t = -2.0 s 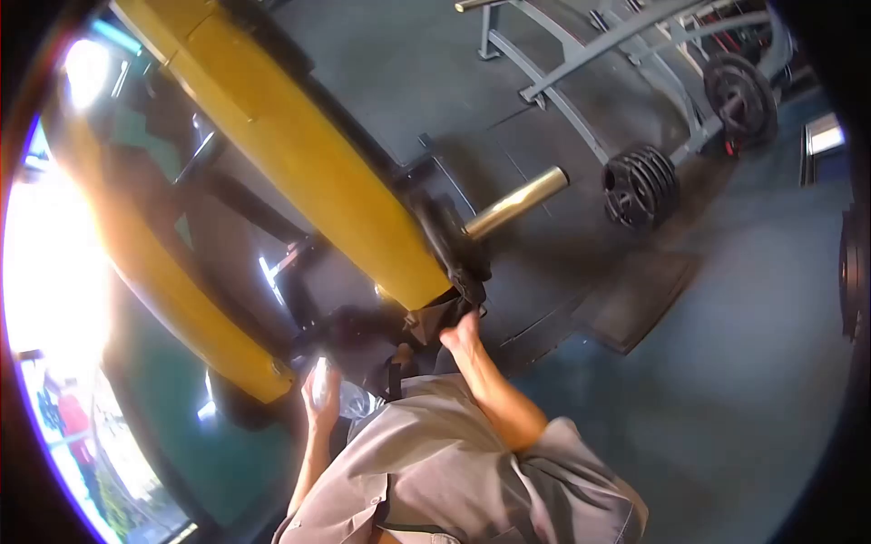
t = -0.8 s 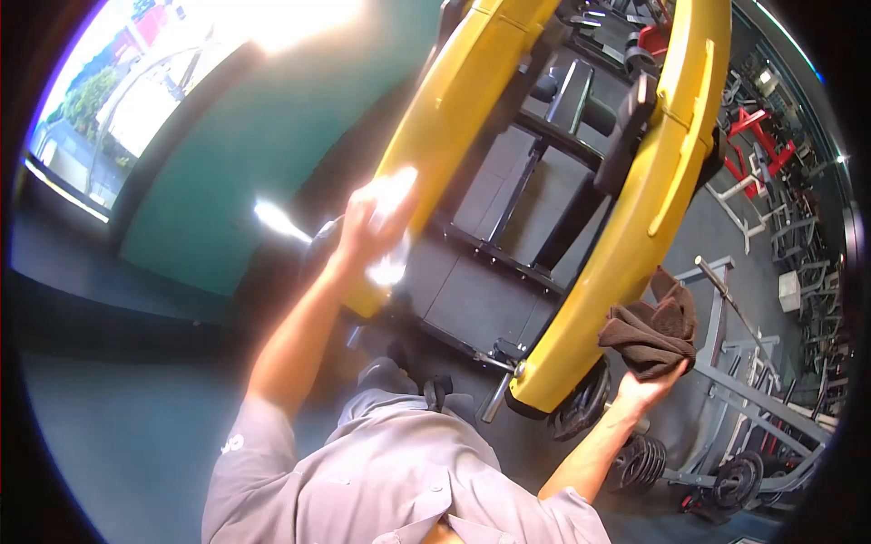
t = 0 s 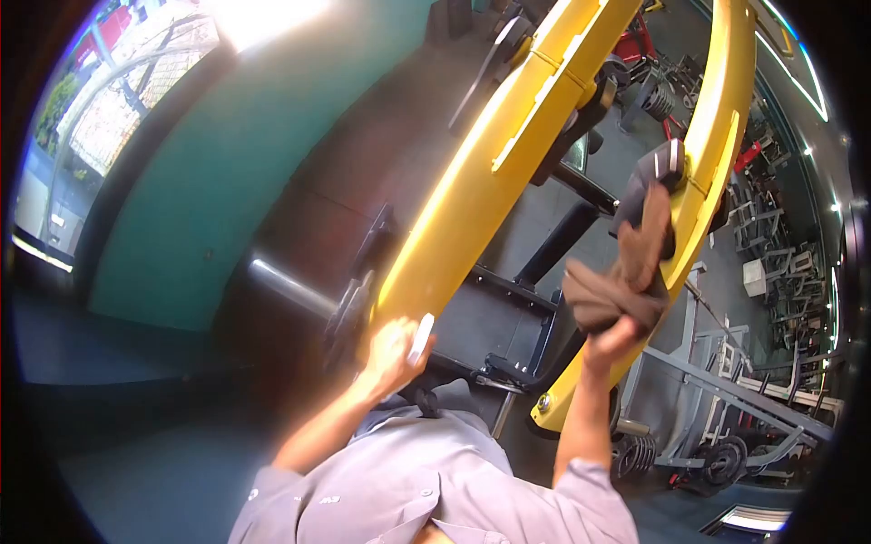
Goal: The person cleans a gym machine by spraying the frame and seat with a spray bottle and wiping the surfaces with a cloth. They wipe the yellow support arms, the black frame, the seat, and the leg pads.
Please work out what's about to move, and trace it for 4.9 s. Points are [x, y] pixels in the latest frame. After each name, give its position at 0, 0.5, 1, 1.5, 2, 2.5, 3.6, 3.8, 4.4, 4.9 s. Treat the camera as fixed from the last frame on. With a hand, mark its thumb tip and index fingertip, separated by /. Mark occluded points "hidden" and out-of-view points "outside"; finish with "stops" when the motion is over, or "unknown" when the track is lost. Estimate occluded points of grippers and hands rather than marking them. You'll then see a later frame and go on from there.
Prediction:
clear spray bottle: [408, 362] [368, 409] [387, 410] [386, 414] [380, 434] [385, 451] [266, 465] [262, 456] [214, 377] [203, 268]
brown cleaning cloth: [619, 283] [484, 171] [561, 119] [546, 233] [541, 172] [491, 242] [398, 395] [449, 318] [475, 198] [480, 133]
left hand: [431, 340]/[425, 332] [373, 390]/[364, 394] [392, 384]/[382, 391] [393, 392]/[380, 399] [378, 408]/[369, 418] [369, 433]/[365, 439] [251, 447]/[252, 447] [246, 436]/[247, 436] [213, 360]/[214, 364] [210, 248]/[207, 253]
right hand: [612, 304]/[643, 273] [466, 206]/[469, 177] [530, 102]/[562, 89] [569, 245]/[555, 232] [525, 178]/[547, 168] [469, 254]/[471, 245] [429, 393]/[417, 382] [403, 333]/[436, 316] [451, 198]/[499, 194] [463, 145]/[482, 103]

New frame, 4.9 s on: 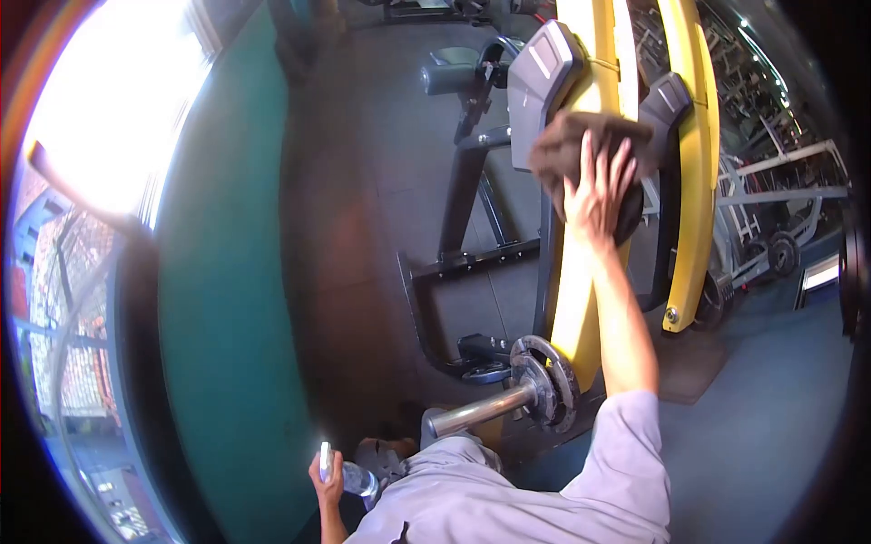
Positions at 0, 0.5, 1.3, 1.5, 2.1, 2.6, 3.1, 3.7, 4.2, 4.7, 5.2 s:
clear spray bottle: [350, 475] [436, 174] [352, 186] [297, 171] [324, 125] [332, 160] [353, 161] [358, 162] [358, 151] outside outside
brown cleaning cloth: [592, 163] [593, 65] [519, 190] [521, 137] [548, 222] [549, 238] [543, 281] [539, 209] [552, 46] outside [581, 17]
left hand: [336, 454]/[336, 459] [466, 150]/[455, 152] [375, 174]/[364, 178] [314, 153]/[306, 160] [345, 101]/[341, 110] [355, 135]/[351, 143] [378, 149]/[376, 150] [386, 155]/[379, 155] [386, 138]/[379, 139] outside outside
right hand: [565, 178]/[587, 132] [604, 51]/[602, 58] [504, 192]/[515, 171] [504, 130]/[534, 121] [537, 208]/[560, 216] [548, 214]/[556, 220] [547, 258]/[556, 263] [530, 215]/[533, 209] [525, 31]/[545, 42] outside [547, 25]/[591, 11]

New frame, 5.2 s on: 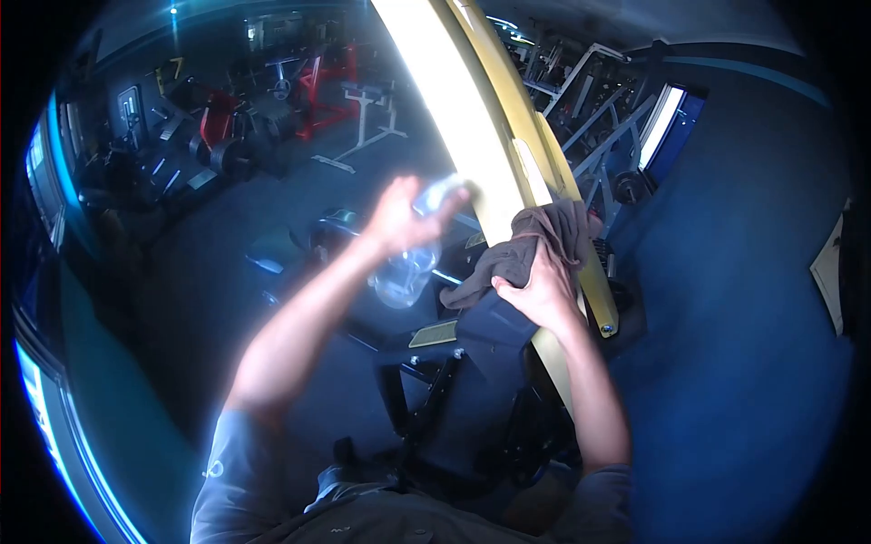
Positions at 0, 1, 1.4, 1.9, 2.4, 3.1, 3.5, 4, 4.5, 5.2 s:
clear spray bottle: [410, 261] [254, 386] [248, 383] [281, 414] [294, 434] [281, 422] [296, 402] [258, 431] [265, 407] [238, 403]
brown cleaning cloth: [528, 252] [442, 145] [439, 14] [455, 124] [511, 189] [522, 228] [452, 143] [635, 412] [434, 315] [454, 307]
left hand: [465, 194]/[447, 205] [256, 352]/[256, 360] [252, 354]/[252, 363] [285, 380]/[283, 389] [301, 398]/[294, 406] [291, 392]/[287, 396] [300, 368]/[294, 369] [262, 394]/[262, 403] [256, 374]/[259, 377] [233, 375]/[236, 375]
right hand: [500, 280]/[528, 232] [436, 145]/[475, 106] outside [459, 120]/[483, 101] [497, 173]/[525, 145] [528, 226]/[546, 199] [471, 169]/[496, 102] [648, 432]/[663, 423] [421, 339]/[440, 316] [436, 325]/[467, 304]

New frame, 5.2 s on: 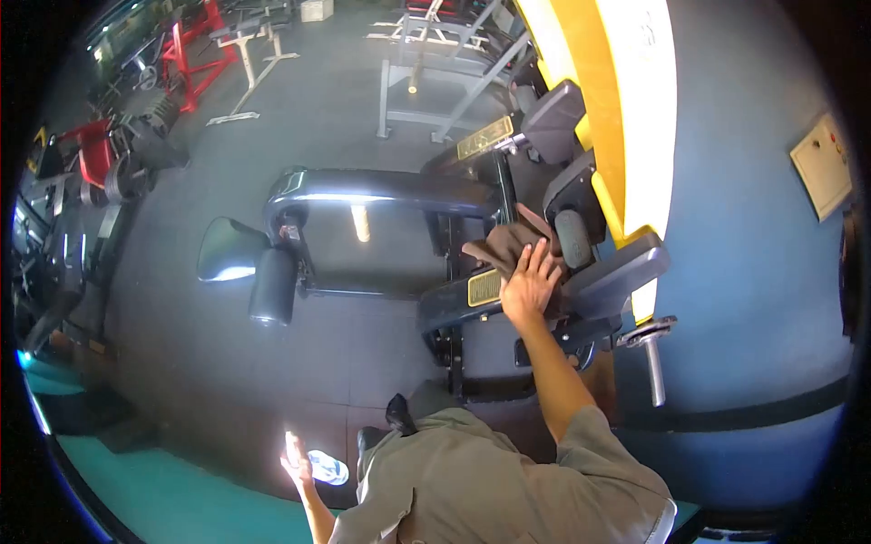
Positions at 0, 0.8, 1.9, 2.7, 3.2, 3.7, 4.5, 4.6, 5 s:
clear spray bottle: [320, 464] [292, 377] [220, 274] [250, 266] [344, 300] [424, 324] [232, 361] [228, 372] [176, 390]
brown cleaning cloth: [517, 252] [484, 169] [290, 174] [486, 341] [566, 360] [634, 373] [611, 302] [591, 311] [415, 251]
left hand: [294, 441]/[293, 435] [251, 349]/[268, 355] [221, 256]/[224, 249] [249, 280]/[264, 275] [472, 439]/[498, 443] [438, 340]/[446, 331] [251, 360]/[251, 355] [240, 359]/[241, 353] [181, 379]/[182, 368]
right hand: [503, 278]/[532, 245] [469, 159]/[479, 150] [280, 186]/[289, 162] [503, 362]/[513, 370] [494, 373]/[512, 378] [615, 367]/[601, 354] [595, 295]/[587, 290] [575, 297]/[579, 289] [415, 244]/[442, 241]

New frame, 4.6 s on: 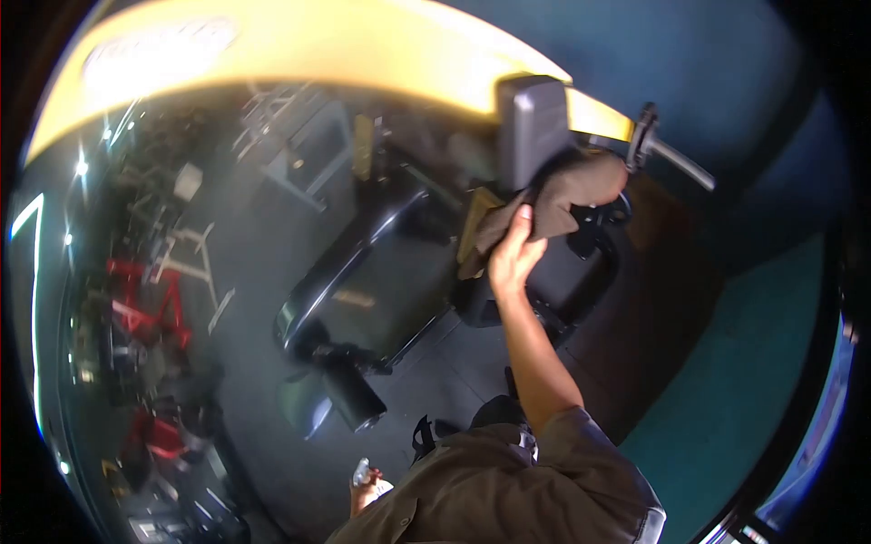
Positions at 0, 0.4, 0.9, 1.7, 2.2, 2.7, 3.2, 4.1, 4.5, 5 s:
clear spray bottle: [374, 484] [354, 528] [294, 518] [222, 369] [213, 301] [274, 175] [336, 145] [345, 203] [291, 242] [283, 268]
brown cleaning cloth: [551, 201] [361, 318] [327, 309] [325, 297] [332, 296] [321, 294] [319, 291] [341, 310] [469, 133] [472, 168]
left hand: [374, 469]/[371, 463] [351, 517]/[345, 509] [287, 506]/[283, 502] [216, 361]/[219, 359] [199, 284]/[202, 279] [279, 144]/[282, 129] [345, 101]/[351, 97] [367, 181]/[376, 164] [291, 227]/[296, 224] [287, 250]/[287, 253]
right hand: [522, 208]/[524, 193] [347, 321]/[371, 290] [308, 298]/[333, 296] [304, 308]/[320, 296] [307, 308]/[329, 301] [299, 309]/[311, 305] [296, 307]/[305, 297] [331, 322]/[336, 318] [443, 147]/[465, 132] [458, 139]/[490, 135]

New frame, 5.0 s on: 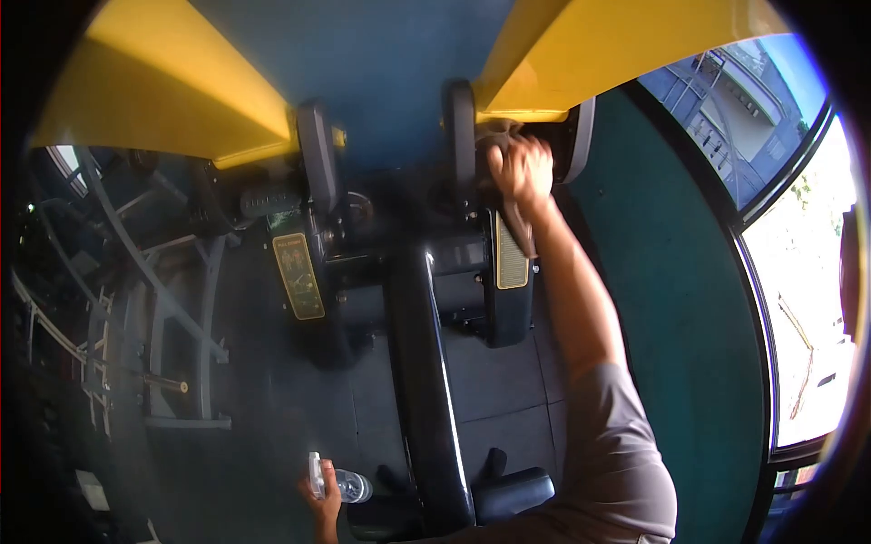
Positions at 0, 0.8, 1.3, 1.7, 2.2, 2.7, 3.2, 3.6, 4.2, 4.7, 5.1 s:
clear spray bottle: [344, 484] [357, 501] [342, 491] [327, 448] [330, 442] [337, 458] [318, 396] [357, 455] [322, 454] [314, 449] [333, 446]
brown cleaning cloth: [514, 177] [578, 221] [467, 236] [259, 203] [303, 222] [297, 277] [299, 268] [293, 264] [302, 329] [319, 345] [278, 269]
left hand: [326, 463]/[326, 468] [340, 478]/[341, 480] [328, 473]/[328, 475] [320, 430]/[322, 433] [328, 427]/[327, 427] [331, 441]/[330, 438] [310, 367]/[310, 369] [353, 428]/[350, 429] [326, 430]/[326, 433] [313, 424]/[311, 428] [339, 419]/[336, 421]
right hand: [489, 159]/[504, 145] [562, 222]/[560, 201] [504, 209]/[487, 198] [265, 224]/[263, 190] [311, 248]/[300, 221] [321, 303]/[287, 278] [311, 287]/[288, 258] [284, 275]/[277, 245] [299, 339]/[285, 313] [317, 358]/[309, 336] [276, 277]/[251, 255]

